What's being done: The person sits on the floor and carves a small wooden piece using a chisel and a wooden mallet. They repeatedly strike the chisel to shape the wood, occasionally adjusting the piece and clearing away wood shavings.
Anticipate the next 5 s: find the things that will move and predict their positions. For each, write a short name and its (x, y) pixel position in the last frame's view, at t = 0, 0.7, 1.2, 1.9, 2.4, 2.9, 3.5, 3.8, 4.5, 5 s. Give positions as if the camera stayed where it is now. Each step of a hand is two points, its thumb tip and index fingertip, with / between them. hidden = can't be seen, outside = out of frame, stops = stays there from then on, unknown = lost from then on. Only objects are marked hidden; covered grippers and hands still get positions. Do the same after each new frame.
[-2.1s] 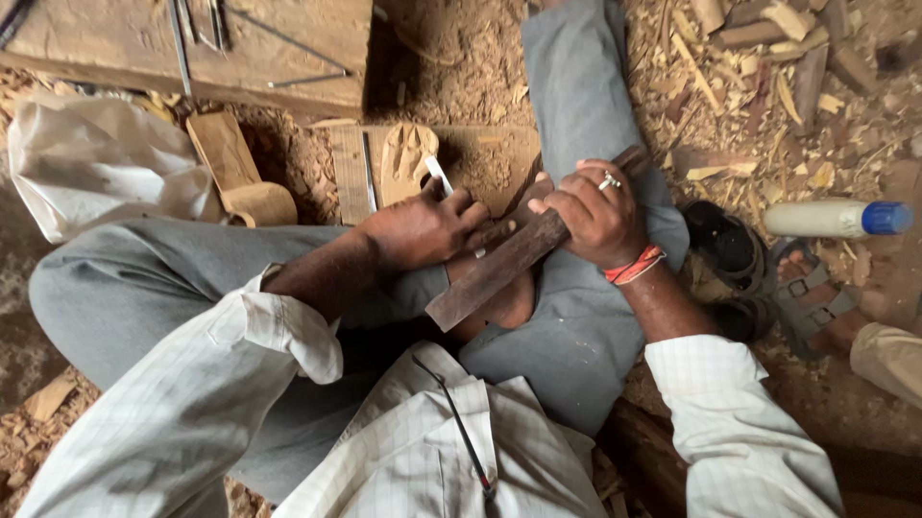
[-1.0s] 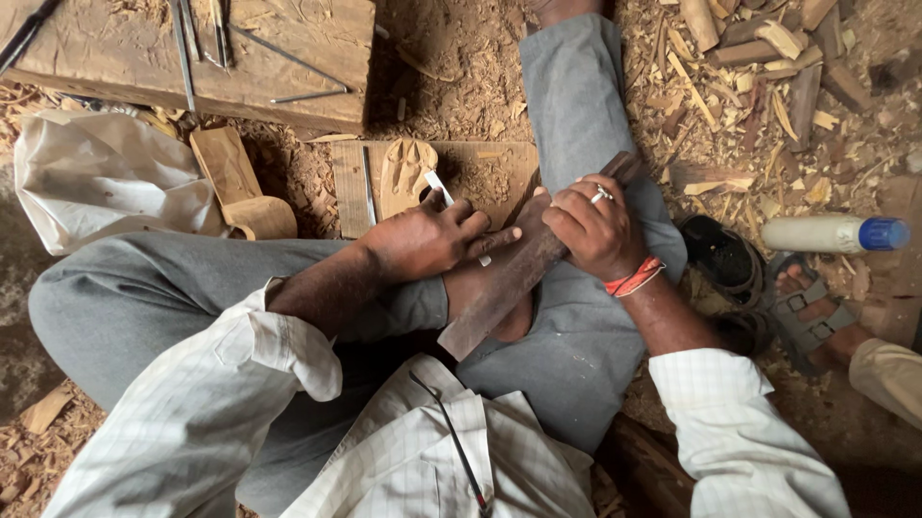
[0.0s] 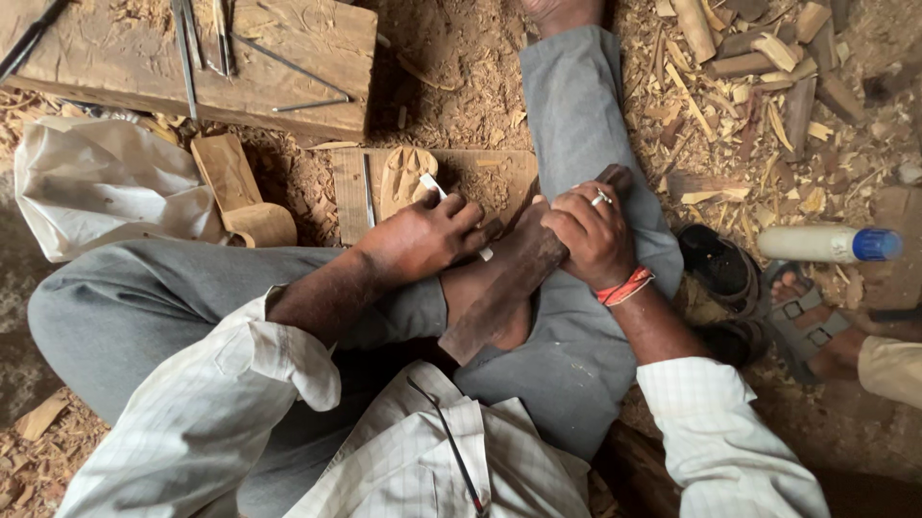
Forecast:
dark wooden mallet bar: (526, 269) (519, 252) (507, 245) (572, 179) (564, 179) (568, 118) (530, 119) (538, 127) (532, 139) (528, 139)
wide flat steel chisel: (452, 213) (455, 206) (438, 190) (428, 114) (438, 124) (447, 130) (446, 140) (446, 142) (442, 151) (440, 151)
left hand: (469, 254)/(495, 224) (477, 248)/(511, 209) (479, 244)/(503, 206) (446, 141)/(430, 126) (427, 150)/(426, 137) (427, 157)/(428, 145) (430, 166)/(428, 148) (432, 166)/(429, 153) (429, 179)/(427, 159) (425, 176)/(418, 160)
right hand: (548, 226)/(549, 216) (542, 224)/(546, 213) (536, 239)/(542, 222) (547, 234)/(562, 210) (537, 236)/(557, 191) (546, 177)/(571, 118) (552, 173)/(563, 100) (550, 181)/(560, 112) (538, 192)/(555, 130) (535, 184)/(563, 121)

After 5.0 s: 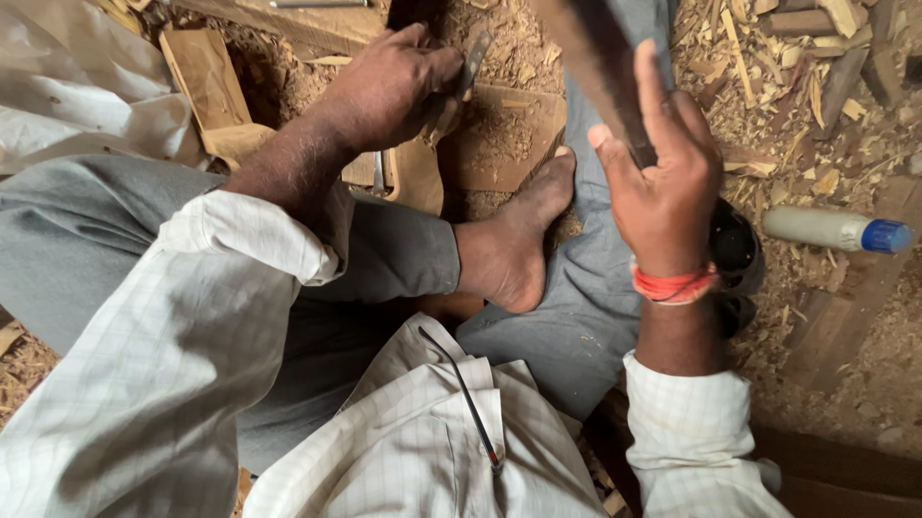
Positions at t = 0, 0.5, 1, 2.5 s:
dark wooden mallet bar: (598, 69) (548, 58) (564, 71) (553, 165)
wide flat steel chisel: (468, 75) (459, 80) (462, 72) outside
left hand: (451, 102)/(446, 81) (446, 109)/(442, 85) (449, 112)/(442, 85) outside
right hand: (590, 126)/(650, 51) (580, 136)/(616, 59) (584, 159)/(619, 93) (540, 202)/(542, 170)

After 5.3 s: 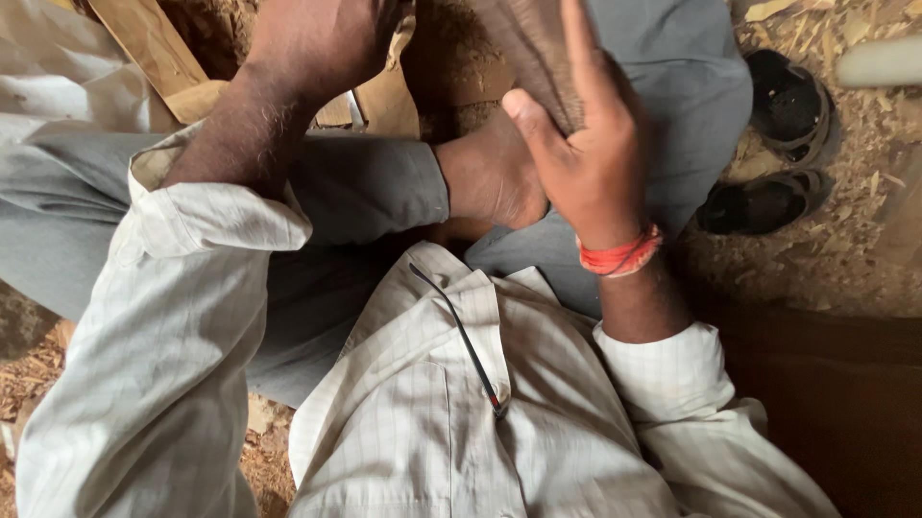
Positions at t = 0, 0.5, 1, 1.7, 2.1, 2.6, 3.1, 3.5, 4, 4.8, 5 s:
dark wooden mallet bar: (536, 58) (569, 62) (569, 50) (520, 30) (569, 9) (515, 70) (519, 69) (528, 87) (527, 81) stops
thin steel gouge: (353, 109) (353, 109) (353, 109) (353, 109) (353, 109) (353, 109) (353, 109) (353, 109) (353, 109) (318, 146) (331, 138)
left hand: (395, 9)/outside (402, 17)/(394, 0) (403, 22)/outside (391, 13)/outside (388, 44)/(379, 16) (355, 18)/outside unknown
right hand: (509, 97)/outside (517, 76)/outside (532, 78)/outside (515, 86)/outside (560, 74)/outside (516, 112)/(512, 103) (532, 93)/(530, 123) (535, 99)/(513, 111) (537, 96)/(514, 106) (531, 92)/(524, 129) (529, 90)/(521, 125)

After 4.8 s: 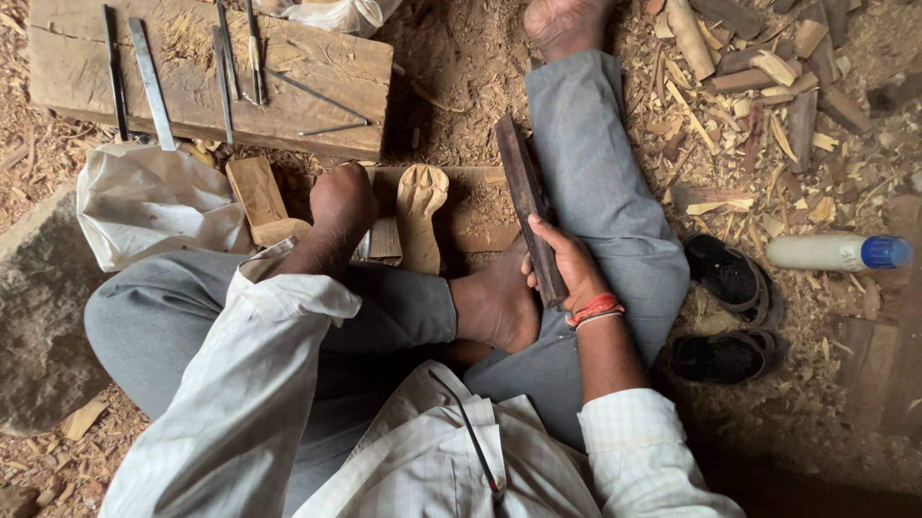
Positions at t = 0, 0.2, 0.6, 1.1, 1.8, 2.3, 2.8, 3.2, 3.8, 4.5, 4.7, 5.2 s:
dark wooden mallet bar: (529, 209) (529, 210) (531, 202) (525, 253) (483, 320) (490, 325) (478, 282) (504, 267) (600, 161) (630, 194) (485, 185) (528, 196)
thin steel gouge: (364, 242) (377, 236) (406, 224) (449, 205) (458, 225) (459, 224) (457, 219) (455, 210) (435, 170) (451, 172) (454, 174) (461, 177)
left hand: (376, 190)/(358, 190) (384, 193)/(360, 192) (398, 205)/(398, 192) (457, 266)/(473, 238) (461, 257)/(484, 234) (461, 258)/(483, 235) (458, 256)/(481, 229) (451, 239)/(487, 210) (452, 176)/(464, 160) (454, 182)/(473, 166) (455, 189)/(468, 168) (452, 195)/(470, 177)
right hand: (535, 218)/(528, 244) (533, 217)/(527, 241) (530, 224)/(528, 238) (544, 243)/(559, 231) (507, 248)/(530, 246) (515, 246)/(532, 246) (521, 251)/(531, 253) (526, 249)/(535, 241) (550, 224)/(560, 226) (536, 253)/(563, 238) (511, 269)/(545, 231) (521, 269)/(555, 253)

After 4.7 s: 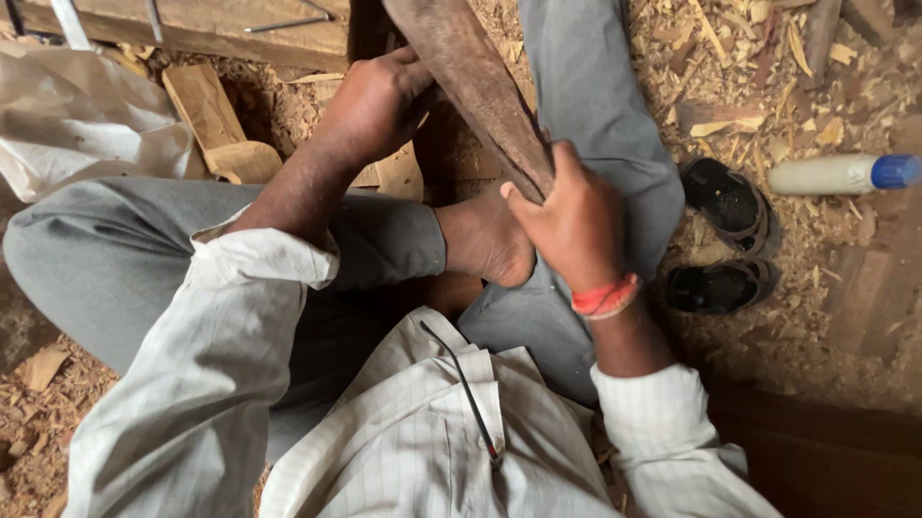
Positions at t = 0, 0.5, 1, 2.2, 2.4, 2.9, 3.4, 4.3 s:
dark wooden mallet bar: (475, 89) (529, 100) (587, 110) (457, 72) (542, 123) (549, 118) (543, 124) (547, 139)
thin steel gouge: (439, 72) (453, 78) (394, 56) (367, 16) (362, 8) (368, 23) (353, 33) outside
left hand: (440, 96)/(456, 67) (437, 105)/(457, 80) (404, 59)/(396, 53) (424, 82)/(427, 66) (407, 42)/(408, 41) (397, 57)/(401, 52) (380, 60)/(379, 46) outside
right hand: (506, 191)/(546, 146) (519, 189)/(559, 170) (540, 165)/(553, 154) (477, 171)/(523, 155) (517, 174)/(521, 175) (539, 141)/(526, 153) (537, 138)/(518, 151) (547, 141)/(522, 151)

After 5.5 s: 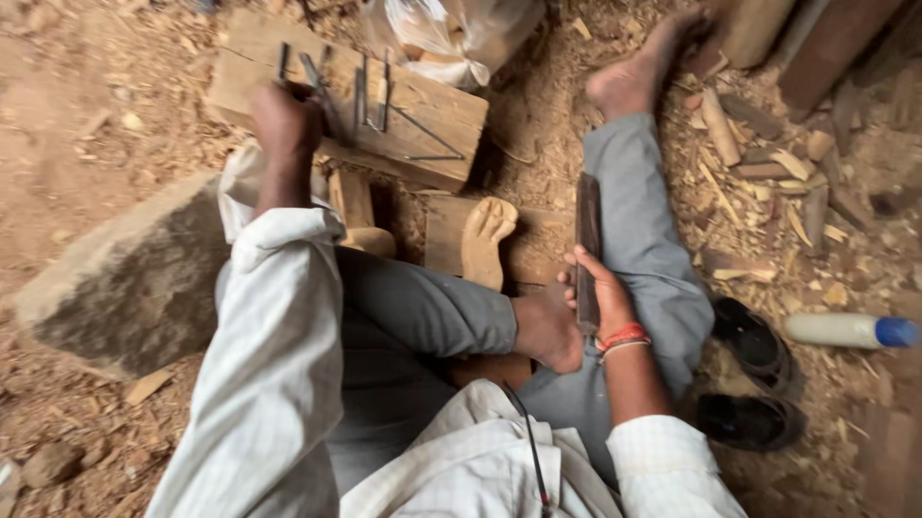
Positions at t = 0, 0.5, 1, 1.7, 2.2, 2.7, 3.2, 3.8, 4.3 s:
dark wooden mallet bar: (588, 252) (590, 259) (589, 260) (588, 257) (586, 246) (585, 245) (598, 189) (561, 164) (574, 172)
dark narrow steel chisel: (282, 69) (282, 69) (304, 59) (318, 60) (517, 165) (509, 160) (500, 165) (491, 172) (494, 169)
left hand: (313, 96)/(311, 100) (278, 88)/(278, 85) (330, 94)/(312, 93) (338, 85)/(327, 87) (503, 170)/(495, 161) (495, 176)/(491, 167) (494, 181)/(496, 166) stops
right hand: (580, 251)/(568, 261) (580, 256)/(574, 266) (579, 256)/(573, 265) (580, 251)/(570, 258) (573, 256)/(572, 256) (579, 272)/(587, 247) (595, 256)/(626, 212) (581, 220)/(604, 169) (582, 223)/(603, 171)

